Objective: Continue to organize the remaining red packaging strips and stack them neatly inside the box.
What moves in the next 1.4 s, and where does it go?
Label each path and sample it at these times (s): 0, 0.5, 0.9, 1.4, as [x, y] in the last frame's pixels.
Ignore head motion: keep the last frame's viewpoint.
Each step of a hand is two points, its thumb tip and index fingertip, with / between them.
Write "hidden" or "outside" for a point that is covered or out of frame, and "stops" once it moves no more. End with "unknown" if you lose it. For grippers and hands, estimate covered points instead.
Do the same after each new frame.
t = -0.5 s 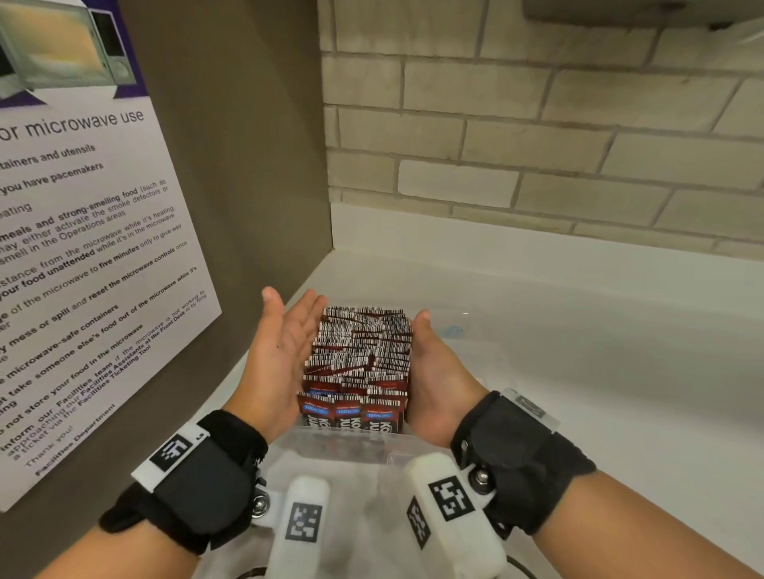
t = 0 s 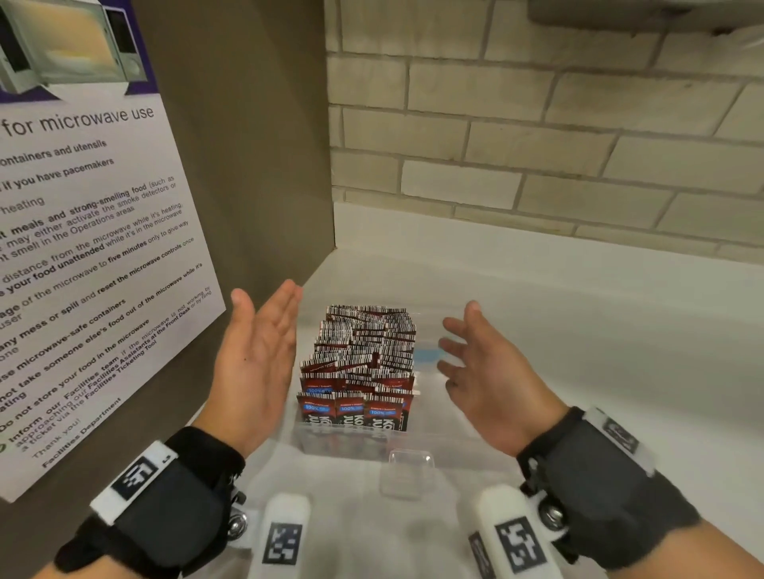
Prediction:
clear plastic box: [403, 384] [408, 385] [407, 348] [404, 304]
stack of red packets: [359, 367] [359, 366] [364, 325] [369, 281]
left hand: [242, 294]/[295, 281] [343, 443]/[344, 380] [340, 365]/[344, 336] [343, 312]/[351, 290]
right hand: [463, 303]/[437, 314] [505, 421]/[493, 384] [487, 378]/[502, 353] [470, 322]/[487, 310]

